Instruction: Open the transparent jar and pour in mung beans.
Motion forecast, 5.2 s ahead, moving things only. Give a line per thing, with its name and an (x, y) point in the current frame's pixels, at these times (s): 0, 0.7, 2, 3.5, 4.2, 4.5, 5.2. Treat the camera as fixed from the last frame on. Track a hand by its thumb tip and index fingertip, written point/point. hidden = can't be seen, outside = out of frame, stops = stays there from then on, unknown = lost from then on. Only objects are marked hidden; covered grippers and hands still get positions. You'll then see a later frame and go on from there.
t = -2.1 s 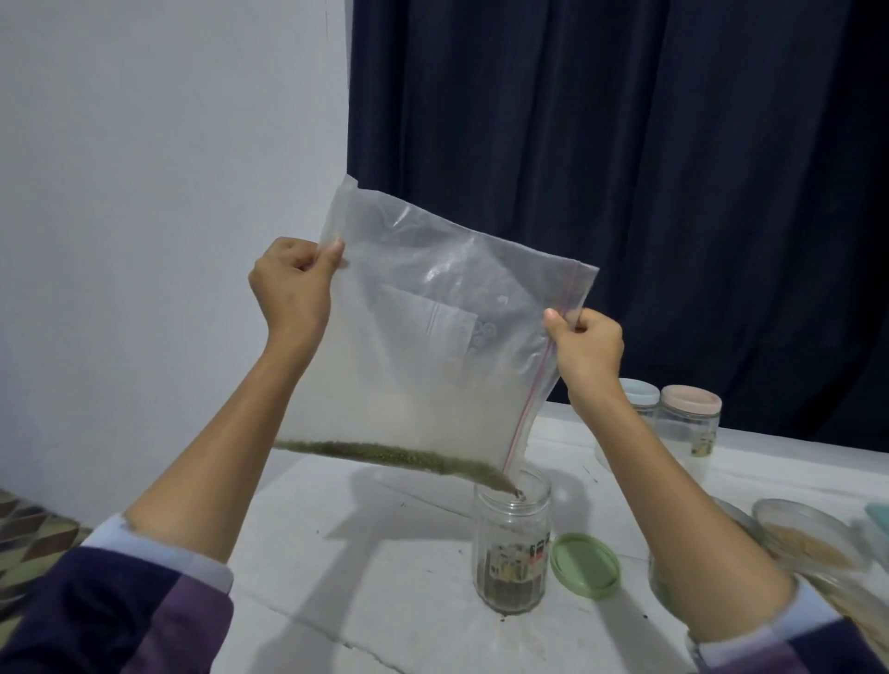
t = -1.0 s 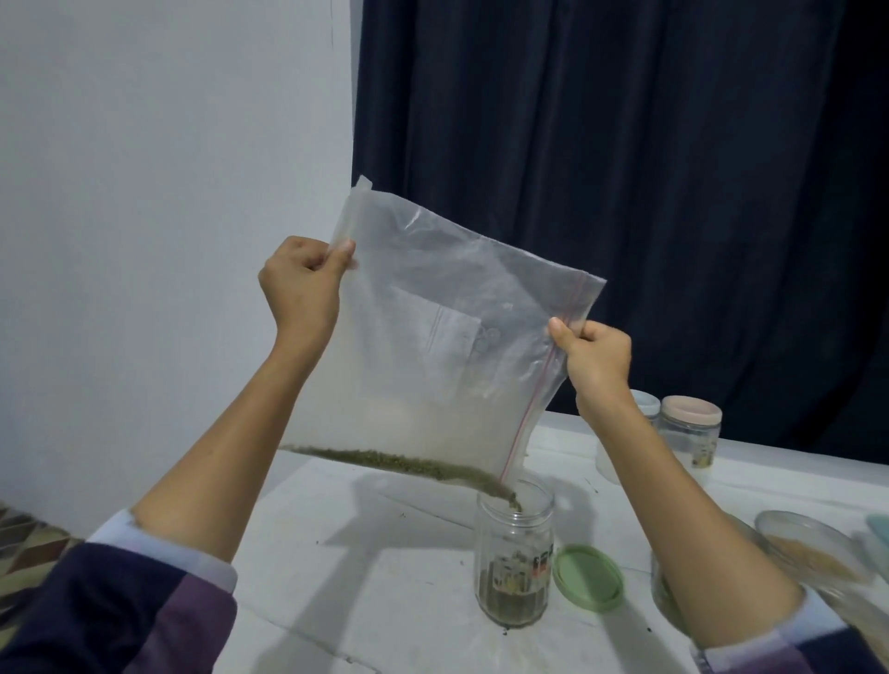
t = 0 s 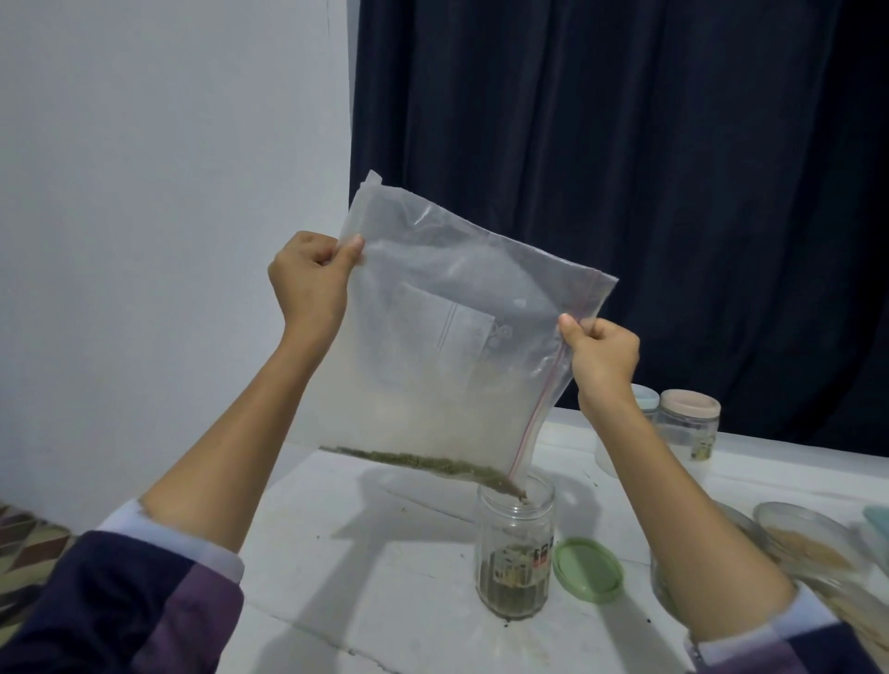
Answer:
zip bag of mung beans: (442, 343) (450, 341) (460, 335) (466, 341) (494, 338) (499, 340) (517, 345)
left hand: (356, 235)/(356, 256) (363, 234)/(363, 256) (382, 222)/(377, 246) (401, 233)/(396, 255) (445, 215)/(435, 238) (467, 214)/(456, 235) (492, 221)/(481, 241)
right hand: (560, 316)/(558, 339) (570, 318)/(566, 338) (576, 325)/(575, 337) (584, 332)/(579, 349) (614, 341)/(608, 359) (616, 350)/(613, 369) (626, 364)/(627, 381)

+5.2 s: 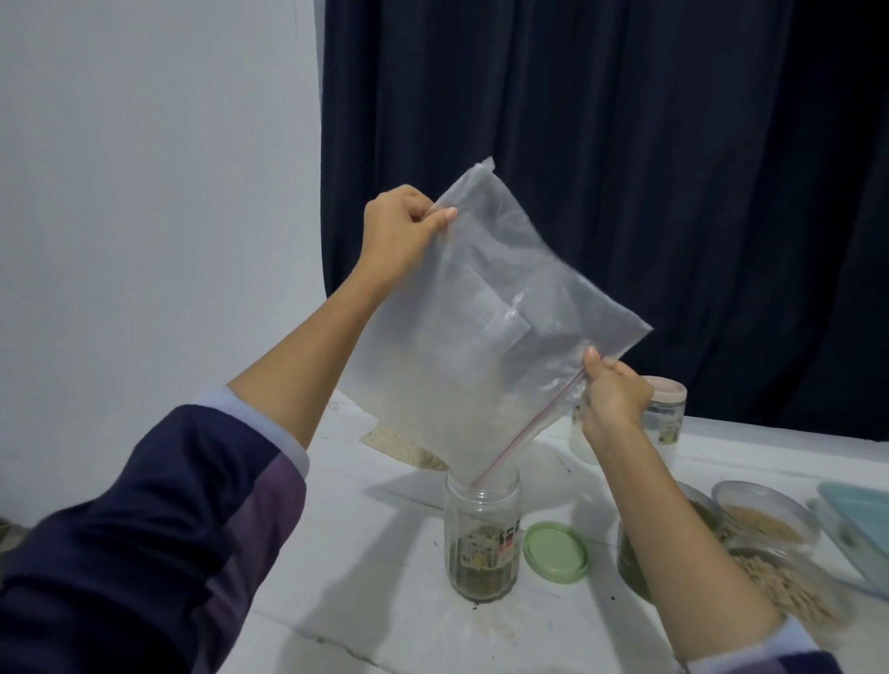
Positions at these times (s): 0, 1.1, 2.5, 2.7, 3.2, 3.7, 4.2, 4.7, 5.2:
zip bag of mung beans: (479, 333) (477, 333) (496, 405) (479, 391) (455, 326) (647, 402) outside outside outside
left hand: (451, 209)/(441, 230) (439, 214)/(429, 230) (429, 348)/(442, 341) (422, 321)/(433, 327) (410, 271)/(418, 276) (566, 340)/(567, 341) (797, 455)/(756, 421) outside/(859, 610) outside/(873, 603)
right hand: (587, 350)/(587, 367) (581, 348)/(573, 361) (642, 358)/(606, 363) (590, 351)/(597, 352) (575, 300)/(557, 330) (813, 346)/(823, 388) outside outside outside

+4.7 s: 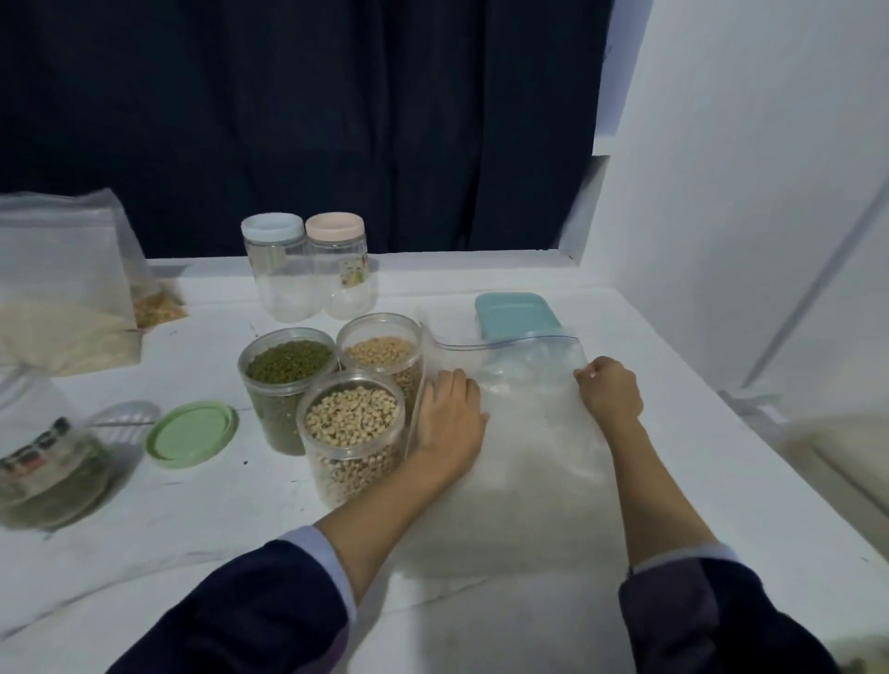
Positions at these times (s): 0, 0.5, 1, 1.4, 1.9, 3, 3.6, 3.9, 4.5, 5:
zip bag of mung beans: (511, 459) (524, 478) (523, 474) (527, 473) (504, 468) stops
transparent jar with mung beans: (39, 456) (39, 456) (39, 456) (39, 456) (39, 456) (39, 456) (39, 456) (39, 456) (40, 446) outside
green jar lid: (190, 432) (190, 432) (190, 432) (190, 432) (190, 432) (190, 432) (190, 432) (190, 432) (75, 314) outside
left hand: (484, 424)/(465, 400) (493, 418)/(477, 390) (526, 397)/(511, 374) (529, 389)/(513, 374) (477, 311)/(463, 281) (425, 358)/(398, 288) (288, 244)/(285, 249) (21, 249)/(38, 258) outside/(36, 349) outside
right hand: (585, 373)/(591, 378) (528, 392)/(535, 385) (530, 356)/(520, 329) (538, 323)/(521, 303) (512, 357)/(498, 329) (398, 426)/(427, 377) (334, 263)/(333, 242) (146, 383)/(167, 343) (38, 283)/(125, 305) outside

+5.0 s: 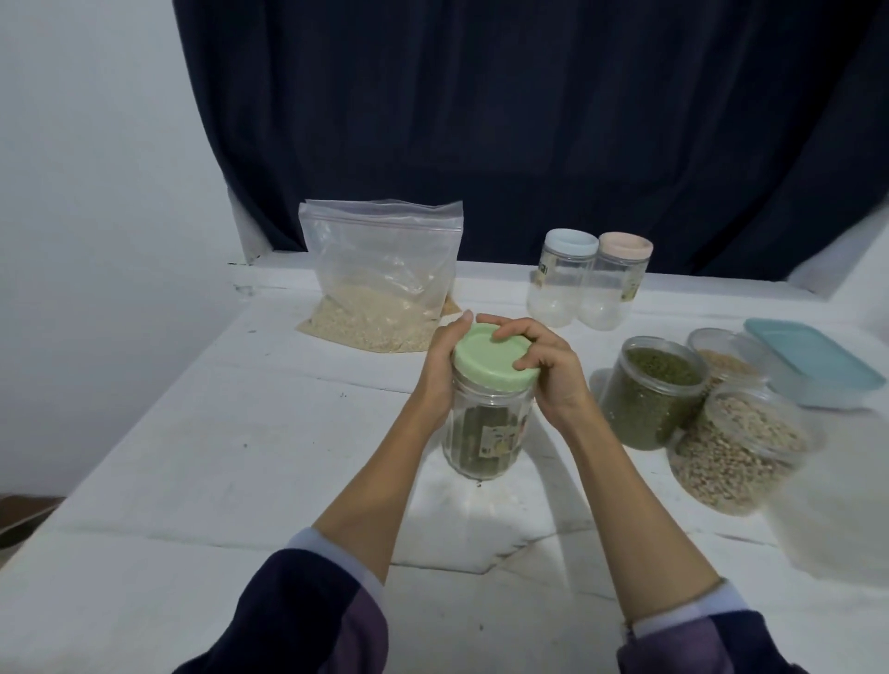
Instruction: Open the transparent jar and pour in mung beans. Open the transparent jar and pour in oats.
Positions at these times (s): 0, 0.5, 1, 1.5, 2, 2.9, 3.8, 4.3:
transparent jar with mung beans: (488, 416) (487, 417) (486, 420) (484, 426) (490, 428) (540, 432) (673, 438) (673, 438)
green jar lid: (495, 357) (495, 358) (493, 360) (489, 364) (497, 368) (550, 369) (702, 386) (702, 386)
left hand: (477, 317)/(500, 334) (482, 341)/(493, 331) (456, 296)/(513, 336) (455, 295)/(501, 343) (454, 302)/(504, 344) (523, 331)/(547, 342) (564, 333)/(580, 333) (530, 275)/(539, 266)
right hand: (518, 368)/(495, 344) (519, 364)/(477, 331) (515, 359)/(470, 351) (485, 403)/(451, 356) (488, 327)/(516, 326) (527, 394)/(527, 345) (629, 293)/(629, 290) (618, 258)/(634, 232)

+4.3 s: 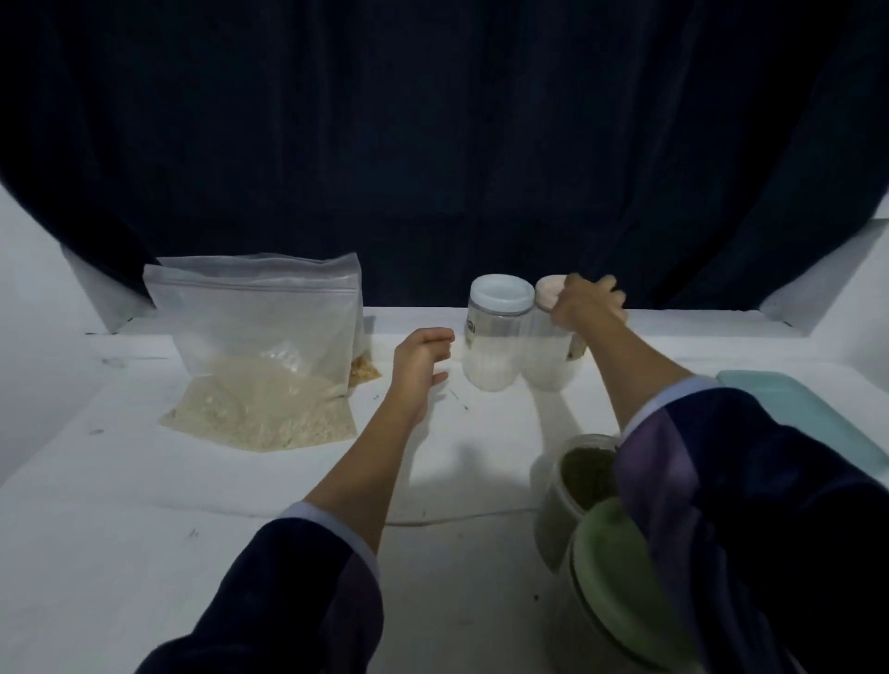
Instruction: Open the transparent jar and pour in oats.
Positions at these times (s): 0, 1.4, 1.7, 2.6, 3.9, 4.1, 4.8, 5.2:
empty transparent jar: (556, 347) (305, 570) (310, 563) (314, 553) (308, 547) (307, 548) (323, 543) (323, 543)
pink jar lid: (558, 290) (260, 502) (261, 527) (244, 538) (405, 589) (403, 596) (383, 593) (383, 593)
left hand: (444, 346)/(455, 334) (336, 572)/(260, 496) (327, 599)/(262, 491) (329, 593)/(262, 486) (327, 606)/(258, 494) (315, 653)/(244, 497) (116, 304)/(164, 344) (192, 277)/(220, 314)
right hand: (557, 314)/(576, 278) (207, 546)/(276, 432) (248, 552)/(322, 435) (284, 436)/(285, 418) (411, 547)/(449, 522) (414, 511)/(442, 481) (241, 277)/(219, 270) (251, 285)/(252, 278)

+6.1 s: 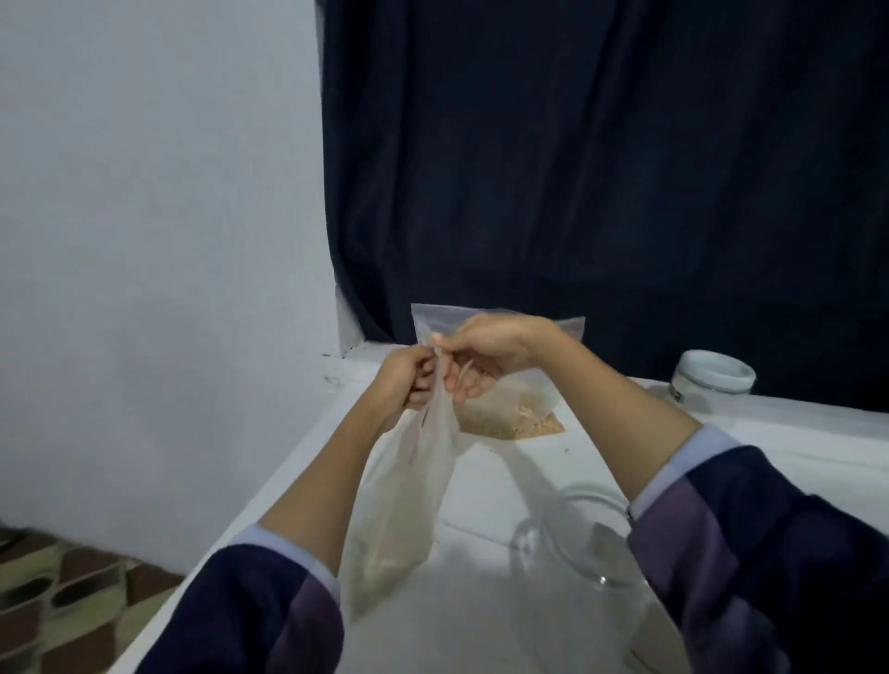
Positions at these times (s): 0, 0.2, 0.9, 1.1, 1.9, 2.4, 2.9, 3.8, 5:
zip bag of oats: (407, 479) (405, 493) (408, 499) (408, 499) (419, 514) (427, 513) (424, 512) (420, 507) (437, 418)
left hand: (426, 347)/(424, 359) (420, 380)/(422, 387) (441, 390)/(439, 409) (430, 386)/(434, 400) (426, 400)/(419, 402) (379, 389)/(358, 402) (321, 394)/(302, 407) (425, 391)/(452, 398) (348, 307)/(349, 309)
right hand: (426, 333)/(443, 368) (421, 374)/(440, 401) (440, 395)/(441, 406) (420, 381)/(425, 408) (456, 398)/(445, 405) (501, 400)/(511, 405) (539, 406)/(551, 414) (431, 398)/(446, 411) (548, 317)/(549, 333)

